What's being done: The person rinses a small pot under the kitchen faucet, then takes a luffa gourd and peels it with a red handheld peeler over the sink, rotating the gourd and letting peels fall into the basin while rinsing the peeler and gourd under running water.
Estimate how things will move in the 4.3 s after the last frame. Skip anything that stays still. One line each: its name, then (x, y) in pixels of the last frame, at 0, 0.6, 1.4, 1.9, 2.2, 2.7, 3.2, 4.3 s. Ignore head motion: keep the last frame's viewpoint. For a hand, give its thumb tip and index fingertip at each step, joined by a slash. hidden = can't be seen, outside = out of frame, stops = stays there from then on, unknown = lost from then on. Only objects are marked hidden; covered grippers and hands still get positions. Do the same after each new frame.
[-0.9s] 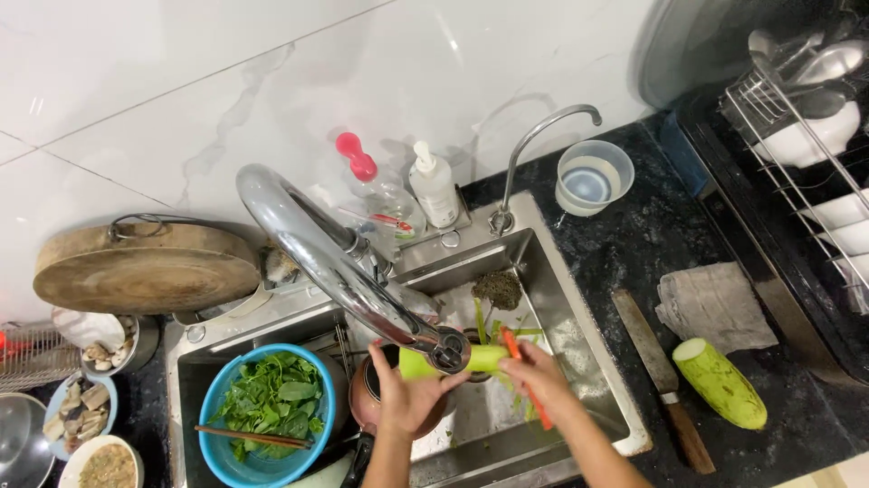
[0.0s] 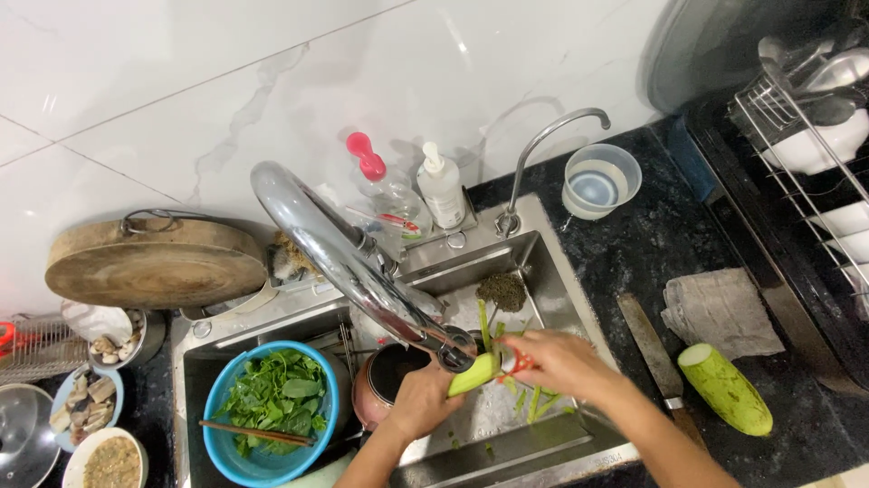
peeled pale green luffa gourd: (454, 384) (449, 388) (434, 387) (447, 390) (427, 395) (437, 385) (425, 387) (435, 420)
red handheld peeler: (517, 362) (516, 359) (542, 349) (509, 368) (541, 355) (506, 371) (506, 373) (514, 372)
left hand: (461, 396)/(464, 369) (471, 402)/(465, 383) (455, 390)/(456, 371) (470, 406)/(474, 375) (453, 405)/(452, 366) (474, 398)/(477, 360) (461, 391)/(452, 368) (471, 411)/(470, 384)
right hand: (511, 376)/(502, 354) (516, 380)/(496, 341) (541, 372)/(521, 330) (515, 392)/(487, 350) (540, 377)/(520, 342) (508, 394)/(482, 356) (502, 396)/(479, 349) (511, 394)/(493, 346)

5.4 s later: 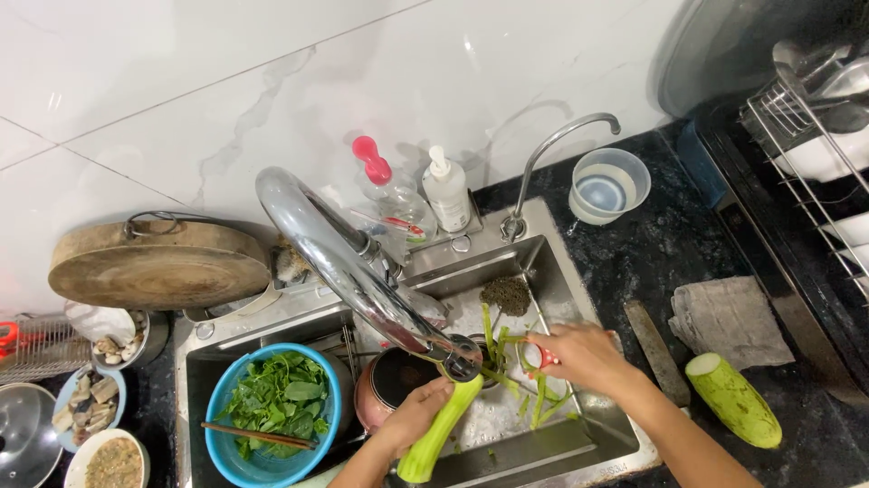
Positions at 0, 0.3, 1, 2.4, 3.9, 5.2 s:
peeled pale green luffa gourd: (440, 428) (450, 419) (458, 411) (392, 331) (407, 332) (345, 472)
red handheld peeler: (540, 357) (528, 364) (526, 387) (521, 382) (506, 373) (449, 419)
left hand: (450, 386)/(467, 385) (466, 402)/(470, 395) (487, 389)/(485, 366) (379, 266)/(383, 253) (420, 278)/(423, 257) (337, 449)/(345, 443)
right hand: (547, 370)/(526, 337) (522, 381)/(512, 345) (519, 405)/(525, 354) (509, 352)/(495, 366) (480, 370)/(480, 334) (417, 412)/(416, 404)

